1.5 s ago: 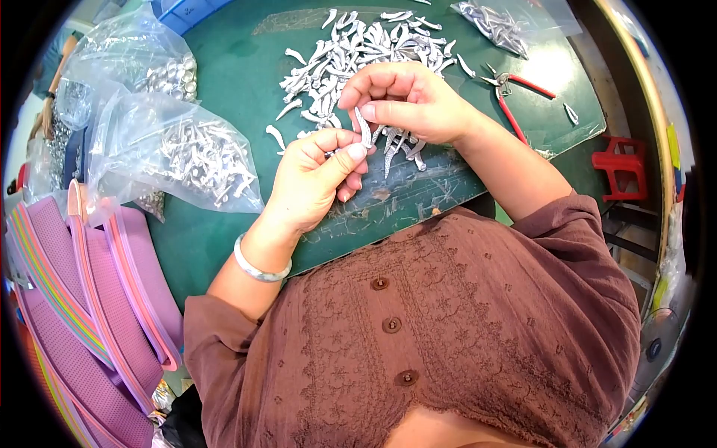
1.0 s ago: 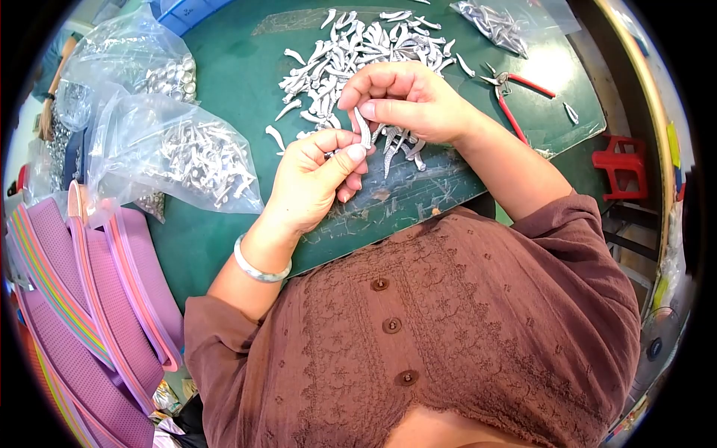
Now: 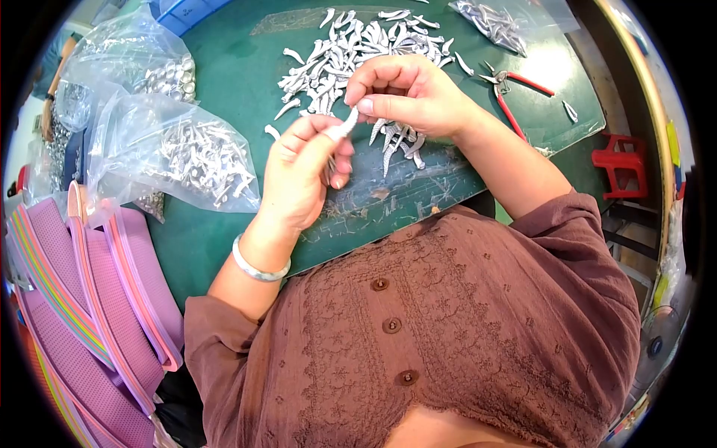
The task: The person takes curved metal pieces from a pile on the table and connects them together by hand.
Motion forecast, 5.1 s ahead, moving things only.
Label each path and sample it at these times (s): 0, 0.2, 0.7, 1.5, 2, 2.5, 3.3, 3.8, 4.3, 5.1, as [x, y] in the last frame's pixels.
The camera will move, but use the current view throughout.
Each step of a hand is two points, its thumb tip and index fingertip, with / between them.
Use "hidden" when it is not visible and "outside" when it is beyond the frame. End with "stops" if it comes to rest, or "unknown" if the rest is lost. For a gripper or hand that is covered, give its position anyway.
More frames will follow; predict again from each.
bunch of curved metal pieces: [328, 169] [305, 143] [301, 142] [322, 166] [319, 164] [315, 163] [311, 163] [308, 160] stops
curved silver metal piece: [348, 122] [312, 117] [298, 128] hidden hidden hidden hidden hidden hidden hidden
left hand: [332, 130]/[343, 130] [289, 114]/[302, 112] [283, 111]/[303, 109] [329, 126]/[349, 125] [321, 124]/[340, 122] [312, 118]/[336, 125] [304, 113]/[321, 124] [312, 115]/[316, 107] stops
right hand: [366, 109]/[351, 101] [377, 110]/[367, 99] [384, 135]/[379, 128] [343, 86]/[337, 79] [347, 90]/[343, 84] [347, 93]/[344, 89] [348, 102]/[345, 94] [352, 106]/[344, 97] [352, 106]/[336, 80] [356, 99]/[335, 75]

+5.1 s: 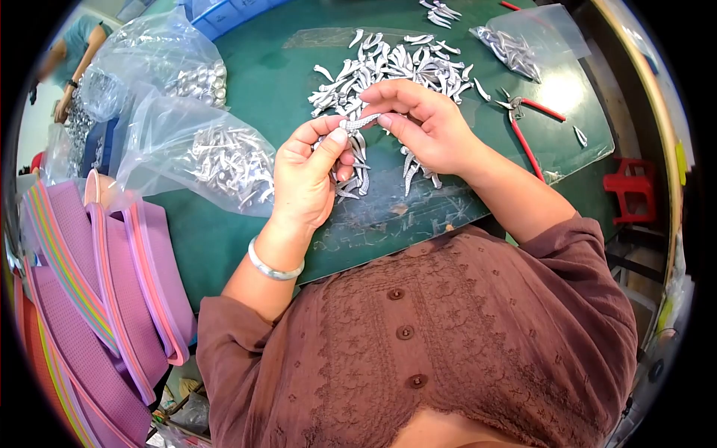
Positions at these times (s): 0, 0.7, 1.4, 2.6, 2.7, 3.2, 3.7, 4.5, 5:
bunch of curved metal pieces: [334, 172] [333, 169] [335, 170] [317, 160] [319, 163] [323, 150] [337, 166] [325, 160] [325, 163]
curved silver metal piece: hidden hidden hidden hidden [365, 147] [366, 136] [429, 60] hidden hidden
left hand: [341, 131]/[343, 121] [337, 129]/[342, 122] [338, 132]/[343, 122] [315, 124]/[323, 116] [323, 124]/[327, 119] [354, 139]/[353, 134] [341, 135]/[348, 131] [326, 128]/[337, 121] [325, 129]/[338, 122]
right hand: [384, 119]/[367, 97] [383, 118]/[365, 97] [384, 118]/[367, 96] [370, 154]/[366, 133] [371, 156]/[366, 137] [373, 146]/[351, 100] [432, 67]/[429, 52] [513, 31]/[509, 18] [380, 117]/[382, 112]

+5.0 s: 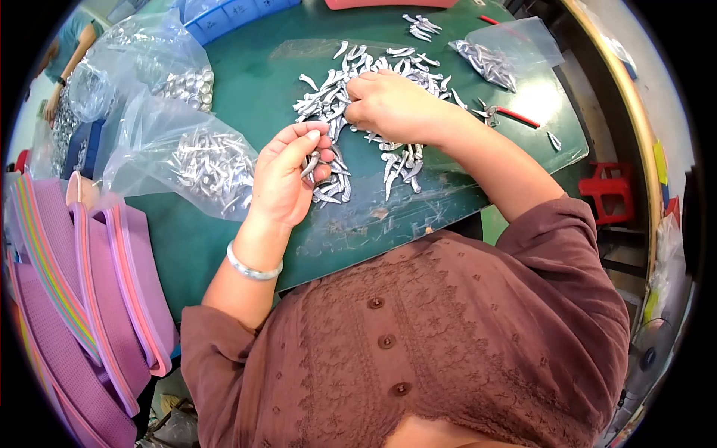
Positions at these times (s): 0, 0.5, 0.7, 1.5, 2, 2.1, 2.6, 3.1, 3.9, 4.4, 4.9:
bunch of curved metal pieces: [310, 167] [311, 167] [315, 170] [327, 178] [322, 173] [322, 169] [313, 165] [312, 166] [317, 176] stops
curved silver metal piece: hidden [349, 129] [348, 130] [343, 143] [571, 30] [564, 33] hidden hidden hidden hidden hidden
left hand: [312, 133]/[324, 128] [315, 134]/[325, 129] [320, 137]/[329, 131] [335, 146]/[347, 137] [332, 140]/[343, 131] [330, 140]/[343, 130] [321, 137]/[331, 127] [321, 136]/[332, 129] [327, 140]/[336, 132] stops
right hand: [363, 124]/[365, 120] [360, 131]/[360, 123] [361, 132]/[362, 122] [354, 149]/[349, 134] [579, 31]/[582, 31] [572, 32]/[573, 28] [554, 32]/[552, 29] [384, 142]/[382, 118] [374, 117]/[367, 114] [374, 123]/[365, 118] [369, 127]/[360, 123]

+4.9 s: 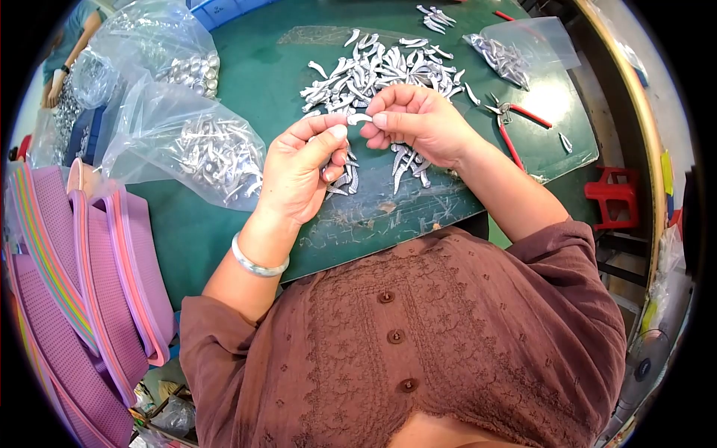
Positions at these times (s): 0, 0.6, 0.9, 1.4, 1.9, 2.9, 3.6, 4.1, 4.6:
bunch of curved metal pieces: [325, 166] [325, 169] [325, 169] [325, 169] [325, 170] [315, 143] [320, 148] stops
right hand: [381, 118]/[371, 113] [369, 131]/[357, 128] [369, 133]/[357, 130] [369, 135]/[357, 132] [369, 140]/[357, 136] [375, 136]/[365, 123] [385, 123]/[377, 100] [385, 125]/[376, 98] [383, 129]/[374, 111]

